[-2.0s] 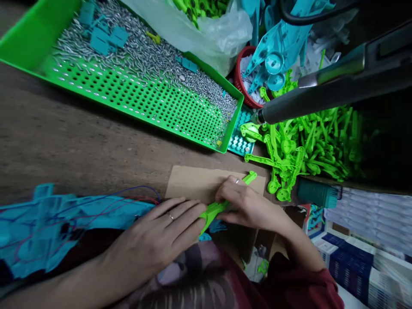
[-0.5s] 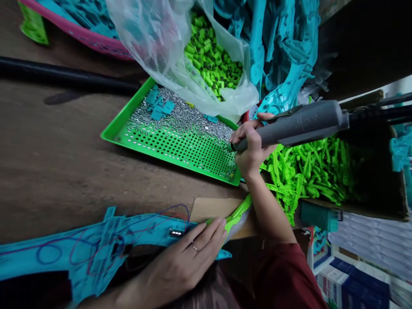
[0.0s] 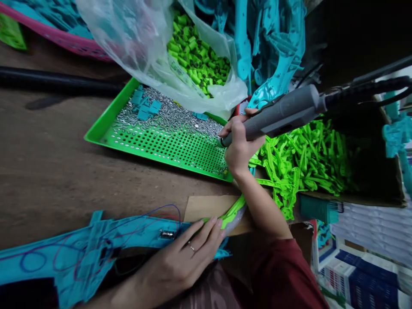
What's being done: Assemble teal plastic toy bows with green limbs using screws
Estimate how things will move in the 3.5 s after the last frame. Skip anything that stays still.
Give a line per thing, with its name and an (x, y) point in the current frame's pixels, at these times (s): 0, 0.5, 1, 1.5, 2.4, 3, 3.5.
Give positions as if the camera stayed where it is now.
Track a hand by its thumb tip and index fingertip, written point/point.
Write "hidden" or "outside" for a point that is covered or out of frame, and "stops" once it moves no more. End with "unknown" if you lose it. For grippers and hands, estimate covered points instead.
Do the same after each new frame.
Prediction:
gray electric screwdriver: (277, 116) (351, 143) (325, 207) (310, 202) (280, 122) (362, 283) (318, 267)
teal bow body with wires: (89, 251) (73, 257) (122, 241) (106, 248) (76, 261) (79, 257) (80, 258)
left hand: (206, 253)/(225, 234) (199, 263)/(219, 241) (197, 270)/(218, 247) (198, 268)/(217, 245) (201, 263)/(218, 241) (197, 266)/(217, 244) (199, 267)/(217, 244)
right hand: (236, 115)/(244, 105) (250, 144)/(257, 134) (287, 189)/(299, 183) (277, 195)/(280, 180) (239, 125)/(248, 118) (298, 249)/(313, 234) (254, 245)/(260, 224)

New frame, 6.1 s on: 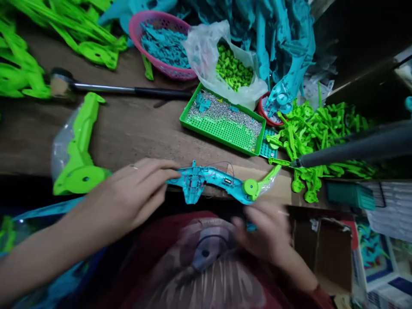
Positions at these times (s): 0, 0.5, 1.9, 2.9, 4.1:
teal bow body with wires: (193, 180) (206, 188) (205, 186) (194, 178) (199, 177)
green bow limb with clear blade: (263, 184) (274, 187) (273, 189) (273, 168) (276, 171)
left hand: (168, 185)/(182, 179) (189, 193)/(213, 178) (199, 206)/(206, 185) (205, 163)/(208, 166) (197, 169)/(200, 168)

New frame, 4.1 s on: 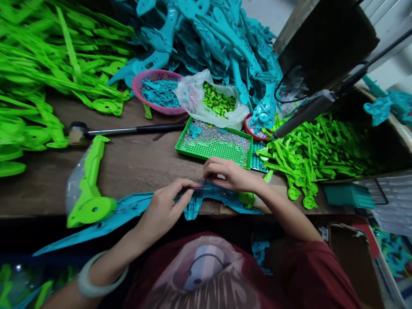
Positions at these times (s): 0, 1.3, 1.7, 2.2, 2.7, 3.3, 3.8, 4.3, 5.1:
green bow limb with clear blade: (264, 182) (263, 182) (263, 181) (263, 182) (264, 182) (263, 181) (259, 182) (256, 185) (247, 177)
left hand: (192, 190)/(196, 189) (193, 197)/(196, 194) (195, 205)/(203, 200) (192, 202)/(200, 198) (192, 205)/(201, 193) (200, 212)/(206, 203) (203, 200)/(204, 194) (201, 209)/(203, 199) (200, 208)/(203, 199)
right hand: (210, 179)/(207, 184) (213, 179)/(210, 184) (205, 176)/(200, 183) (205, 182)/(204, 185) (204, 177)/(202, 182) (204, 188)/(204, 194) (208, 197)/(210, 198) (206, 184)/(202, 188) (210, 191)/(208, 192)

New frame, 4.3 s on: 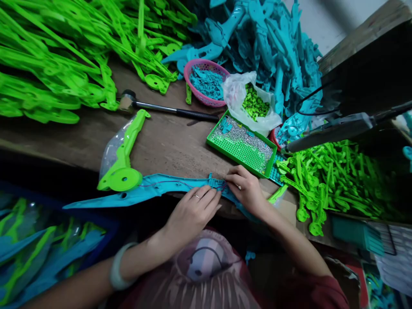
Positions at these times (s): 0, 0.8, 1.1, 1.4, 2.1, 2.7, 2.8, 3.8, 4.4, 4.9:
teal bow body with wires: (214, 185) (203, 175) (203, 174) (202, 173) (202, 171) (197, 173) (197, 173) (219, 181) (227, 184) (224, 179)
green bow limb with clear blade: (277, 196) (268, 184) (268, 183) (262, 188) (262, 185) (261, 184) (261, 184) (276, 195) (281, 200) (281, 193)
left hand: (218, 204)/(221, 194) (217, 202)/(220, 194) (216, 202)/(221, 194) (216, 203)/(220, 195) (215, 194)/(220, 191) (210, 205)/(220, 194) (210, 205)/(220, 194) (215, 199)/(223, 188) (223, 199)/(226, 190) (222, 197)/(225, 190)
right hand: (227, 181)/(222, 183) (231, 188)/(229, 189) (233, 184)/(229, 188) (221, 187)/(220, 188) (229, 186)/(223, 186) (219, 186)/(219, 188) (219, 186)/(219, 188) (233, 193)/(232, 193) (232, 193)/(231, 195) (241, 196)/(237, 193)

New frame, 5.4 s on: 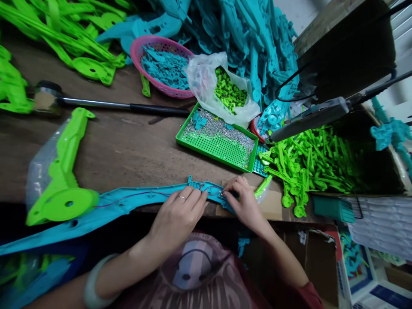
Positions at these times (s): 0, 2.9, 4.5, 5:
teal bow body with wires: (195, 188) (190, 198) stops
green bow limb with clear blade: (262, 190) (249, 199) stops
left hand: (203, 202)/(207, 193) (68, 29)/outside unknown
right hand: (225, 191)/(224, 196) (214, 36)/outside (179, 127)/(174, 113) (215, 101)/(219, 96)

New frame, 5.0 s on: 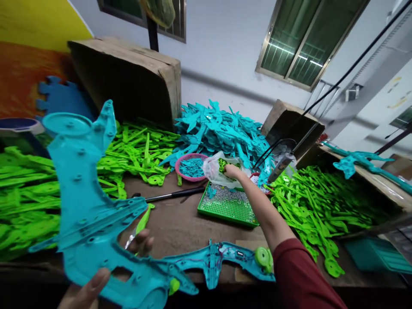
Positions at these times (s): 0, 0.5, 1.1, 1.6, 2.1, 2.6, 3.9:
teal bow cover shell: hidden (139, 285) (220, 274) (221, 299) (227, 265) (240, 257) (212, 255)
small green plastic peg: (223, 168) (222, 175) (259, 184) (261, 178) (238, 219) (244, 219) hidden
right hand: (221, 175)/(223, 172) (220, 167)/(217, 168) (260, 191)/(260, 187) (262, 185)/(264, 182) (241, 225)/(241, 226) (248, 226)/(247, 224) (217, 273)/(211, 232)

